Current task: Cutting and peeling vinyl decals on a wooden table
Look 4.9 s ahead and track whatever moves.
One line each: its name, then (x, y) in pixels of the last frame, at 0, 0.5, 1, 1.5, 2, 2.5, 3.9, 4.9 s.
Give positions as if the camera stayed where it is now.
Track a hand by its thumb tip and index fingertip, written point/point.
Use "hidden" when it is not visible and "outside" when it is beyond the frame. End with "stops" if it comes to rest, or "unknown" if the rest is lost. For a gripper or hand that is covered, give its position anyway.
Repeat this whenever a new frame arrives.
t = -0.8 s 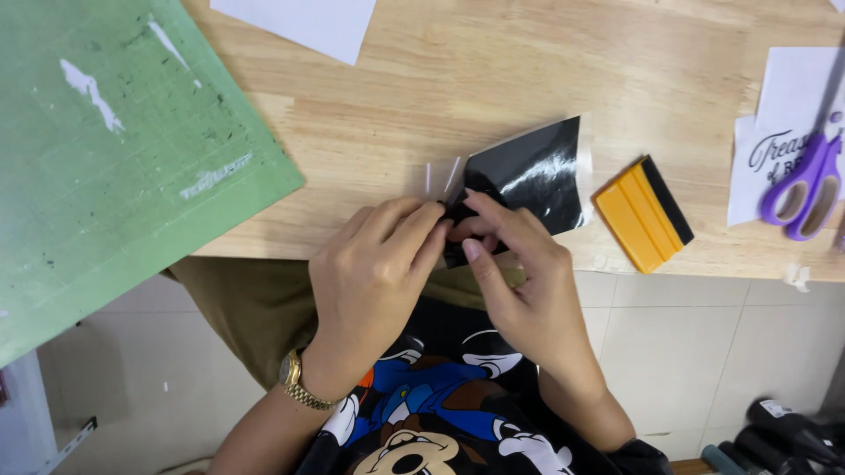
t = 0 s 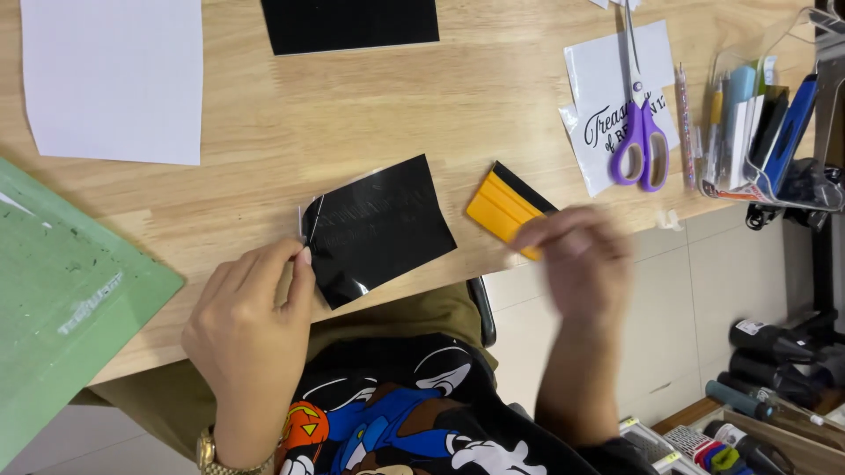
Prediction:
glossy black vinyl decal sheet with clear backing: (378, 230) (373, 228) (370, 217) (356, 207) (359, 206) (356, 203) (416, 242) (404, 264)
multicolored glitter weeding pen: (685, 127) (573, 187) (472, 241) (380, 290) (368, 286) (367, 284) hidden (556, 242)
left hand: (291, 251)/(299, 256) (305, 257)/(304, 249) (311, 253)/(300, 238) (294, 238)/(298, 236) (296, 233)/(301, 240) (290, 229)/(298, 243) (250, 294)/(268, 299) (254, 356)/(259, 360)
right hand: (570, 232)/(552, 234) (678, 94)/(685, 103) unknown

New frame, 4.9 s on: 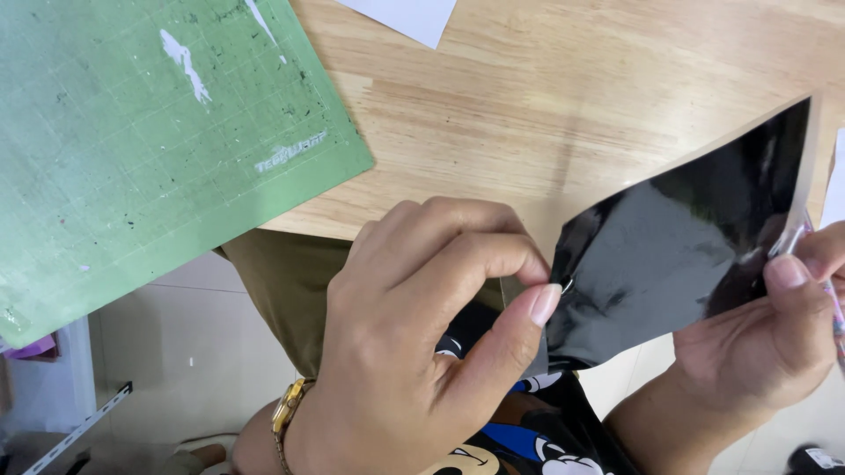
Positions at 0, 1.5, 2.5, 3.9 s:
glossy black vinyl decal sheet with clear backing: (680, 244) (667, 228) (558, 189) (567, 155)
multicolored glitter weeding pen: (828, 290) (812, 307) (676, 352) (652, 336)
left hand: (545, 281)/(535, 286) (536, 286)/(552, 300) (523, 286)/(535, 297) (548, 284)/(550, 275)
right hand: (785, 263)/(791, 280) (768, 236)/(761, 250) (543, 310)/(628, 353) (565, 278)/(607, 336)

